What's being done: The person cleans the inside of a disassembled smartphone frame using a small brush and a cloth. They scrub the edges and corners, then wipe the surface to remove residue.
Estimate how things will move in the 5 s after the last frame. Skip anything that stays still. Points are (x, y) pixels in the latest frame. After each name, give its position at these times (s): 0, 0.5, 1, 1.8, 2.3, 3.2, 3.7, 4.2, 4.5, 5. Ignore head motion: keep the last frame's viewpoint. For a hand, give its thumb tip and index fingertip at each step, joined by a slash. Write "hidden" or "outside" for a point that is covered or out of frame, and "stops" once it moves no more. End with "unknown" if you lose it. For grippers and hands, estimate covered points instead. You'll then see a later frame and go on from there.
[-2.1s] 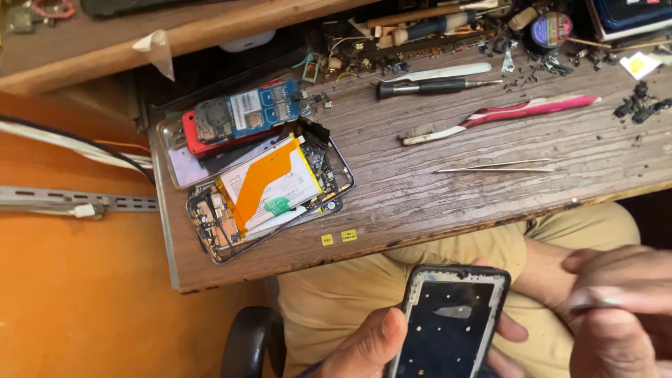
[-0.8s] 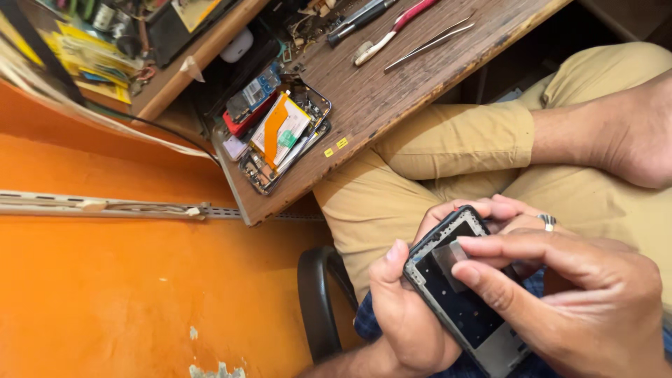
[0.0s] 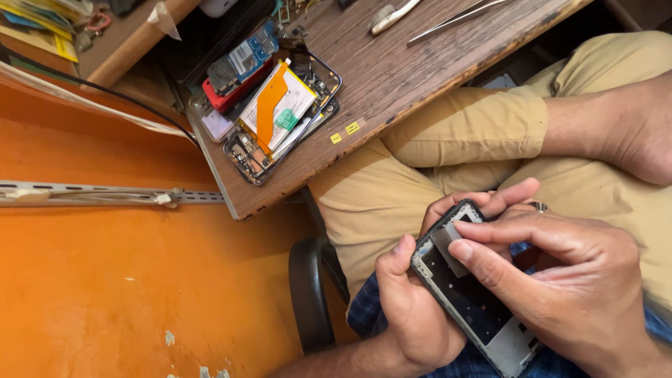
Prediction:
black and silver smartphone frame: (478, 294) (486, 299) (487, 301) (487, 307) (490, 301) (489, 298) (485, 298) (489, 299) (483, 296) (455, 304)
small flat metal scraper blade: (448, 248) (451, 253) (445, 259) (445, 272) (454, 256) (455, 249) (445, 251) (449, 251) (459, 258) (437, 291)
left hand: (396, 234)/(484, 196) (404, 236)/(493, 204) (409, 237)/(496, 206) (412, 238)/(500, 209) (411, 238)/(502, 208) (411, 235)/(497, 209) (406, 228)/(495, 198) (409, 231)/(497, 208) (413, 200)/(502, 203) (408, 202)/(435, 250)
right hand: (463, 254)/(467, 228) (469, 259)/(469, 236) (466, 266)/(465, 242) (460, 272)/(461, 251) (472, 256)/(476, 232) (477, 245)/(474, 224) (464, 247)/(463, 232) (467, 246)/(470, 225) (469, 261)/(468, 227) (463, 293)/(459, 256)

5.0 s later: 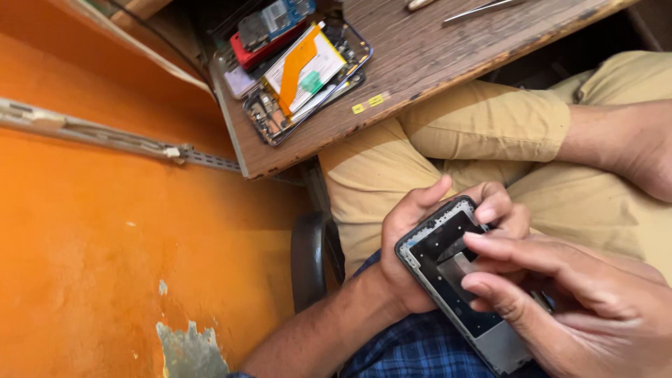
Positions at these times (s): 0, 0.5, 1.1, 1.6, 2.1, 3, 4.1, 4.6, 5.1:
black and silver smartphone frame: (475, 289) (446, 266) (459, 271) (451, 271) (451, 270) (459, 274) (462, 277) (473, 274) (484, 272)
small flat metal scraper blade: (457, 275) (423, 255) (424, 264) (423, 273) (425, 272) (428, 281) hidden hidden hidden
left hand: (438, 183)/(459, 233) (420, 181)/(431, 237) (426, 186)/(440, 246) (431, 188)/(437, 250) (432, 190)/(441, 249) (453, 193)/(450, 250) (461, 187)/(452, 241) (461, 186)/(449, 236) (459, 182)/(449, 232)
right hand: (483, 280)/(484, 241) (440, 265)/(436, 234) (438, 263)/(436, 238) (439, 277)/(436, 252) (443, 270)/(446, 247) (442, 281)/(435, 258) (482, 297)/(447, 265) (536, 348)/(499, 316) (564, 344)/(535, 326)

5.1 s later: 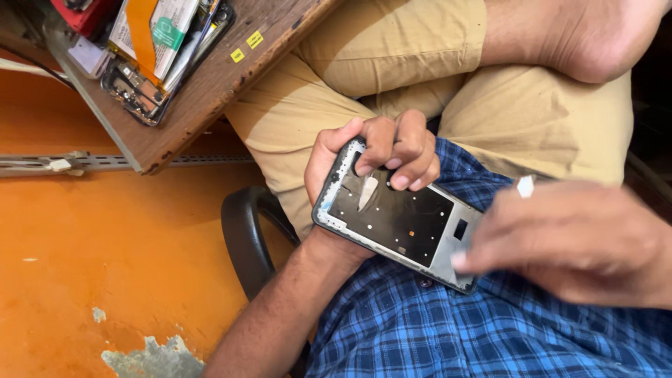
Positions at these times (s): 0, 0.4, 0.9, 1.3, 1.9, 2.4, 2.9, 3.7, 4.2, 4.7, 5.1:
black and silver smartphone frame: (401, 215) (386, 227) (384, 225) (386, 225) (398, 237) (390, 223) (408, 218) (402, 221) (378, 207) (376, 248) outside
small flat metal scraper blade: hidden (345, 226) (332, 234) (335, 230) (354, 236) hidden hidden (477, 257) hidden hidden hidden
left hand: (352, 121)/(358, 180) (350, 119)/(363, 183) (363, 127)/(371, 188) (365, 126)/(370, 188) (380, 130)/(390, 185) (369, 127)/(372, 192) (372, 121)/(372, 180) (371, 117)/(374, 183) (365, 144)/(367, 193) (301, 168)/(320, 207) outside
right hand: (495, 264)/(460, 257) (369, 217)/(355, 198) (342, 228)/(340, 198) (347, 225)/(346, 197) (384, 228)/(336, 213) (448, 253)/(398, 235) (518, 305)/(465, 273) (479, 260)/(478, 251) (366, 261)/(328, 221) (516, 311)/(497, 302) outside/(627, 218)

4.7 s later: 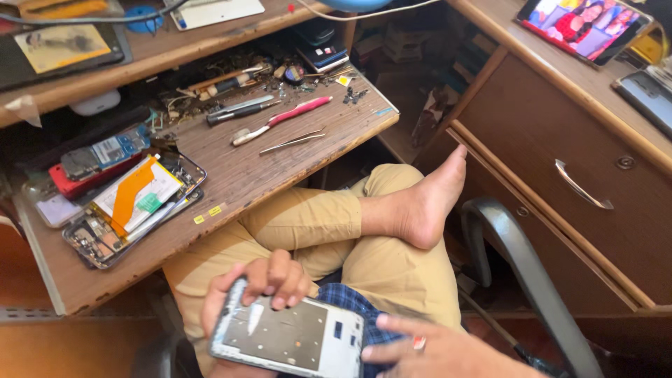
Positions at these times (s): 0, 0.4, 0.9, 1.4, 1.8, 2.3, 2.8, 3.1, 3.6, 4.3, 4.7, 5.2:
black and silver smartphone frame: (289, 333) outside (394, 315) (372, 302) (358, 293) (349, 281) (351, 286) (351, 286) (352, 288) (357, 290) (358, 296) (361, 290)
small flat metal scraper blade: hidden hidden hidden hidden (350, 230) (337, 301) (335, 286) (336, 285) (335, 296) (337, 311) (349, 318) (355, 316)
left hand: (233, 269)/(244, 303) outside (321, 299)/(352, 327) (348, 226)/(391, 246) (302, 243)/(355, 258) (329, 245)/(355, 271) (314, 230)/(353, 273) (319, 232)/(353, 277) (322, 231)/(352, 282) (329, 236)/(357, 282) (334, 234)/(360, 278) (331, 229)/(355, 275)
right hand: outside (442, 276)/(422, 282) (398, 237)/(379, 239) (289, 304)/(263, 296) (355, 222)/(332, 224) (357, 309)/(351, 284) (352, 291)/(349, 275) (352, 289)/(348, 276) (351, 301)/(348, 288) (347, 318)/(345, 305) (390, 311)/(355, 307) (388, 312)/(365, 302)

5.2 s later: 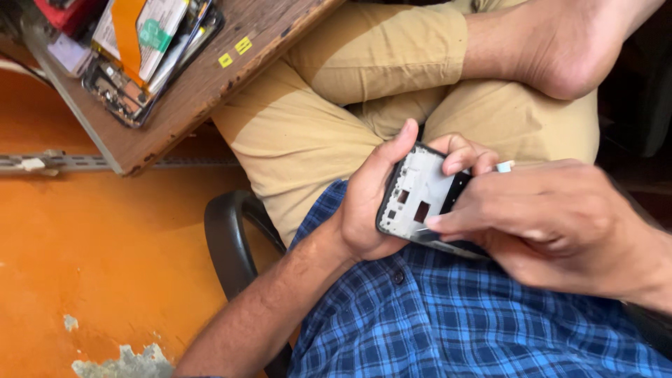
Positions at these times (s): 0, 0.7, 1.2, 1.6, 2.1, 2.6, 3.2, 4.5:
black and silver smartphone frame: (441, 205) (445, 198) (444, 201) (450, 205) (447, 201) (401, 222) (386, 232) (404, 234)
small flat metal scraper blade: (427, 234) (429, 228) (437, 236) (452, 242) (438, 259) (495, 285) (499, 351) (341, 219)
left hand: (406, 114)/(435, 185) (407, 111)/(439, 182) (404, 114)/(432, 186) (410, 115)/(434, 189) (405, 106)/(426, 181) (360, 97)/(389, 197) (360, 112)/(416, 205) (392, 123)/(449, 173)
right hand: (475, 234)/(444, 222) (460, 231)/(443, 220) (468, 239)/(461, 229) (473, 239)/(462, 229) (459, 256)/(453, 243) (503, 265)/(509, 263) (489, 343)/(507, 336) (357, 217)/(358, 199)

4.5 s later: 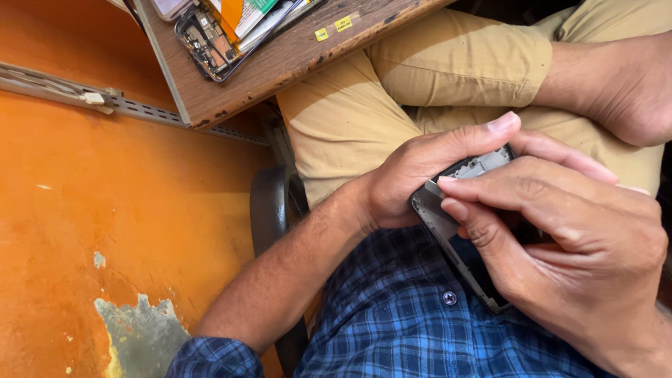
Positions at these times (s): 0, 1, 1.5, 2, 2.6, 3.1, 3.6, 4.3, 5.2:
black and silver smartphone frame: (478, 229) (484, 235) (482, 229) (476, 227) (479, 226) (464, 216) (479, 212) (497, 203) (490, 208)
small flat metal scraper blade: (435, 195) (438, 212) (460, 243) (464, 268) (467, 296) (473, 265) (478, 236) (480, 235) (472, 220)
left hand: (498, 113)/(539, 177) (501, 122)/(537, 175) (515, 121)/(572, 197) (503, 122)/(579, 197) (504, 117)/(578, 187) (471, 140)/(545, 209) (488, 102)/(566, 152) (509, 107)/(561, 176) (495, 110)/(536, 178)
right hand: (451, 197)/(460, 177) (456, 208)/(458, 192) (477, 241)/(467, 221) (480, 260)/(479, 250) (491, 295)/(489, 288) (481, 276)/(488, 265) (493, 247)/(492, 218) (498, 241)/(492, 218) (486, 228)/(486, 206)

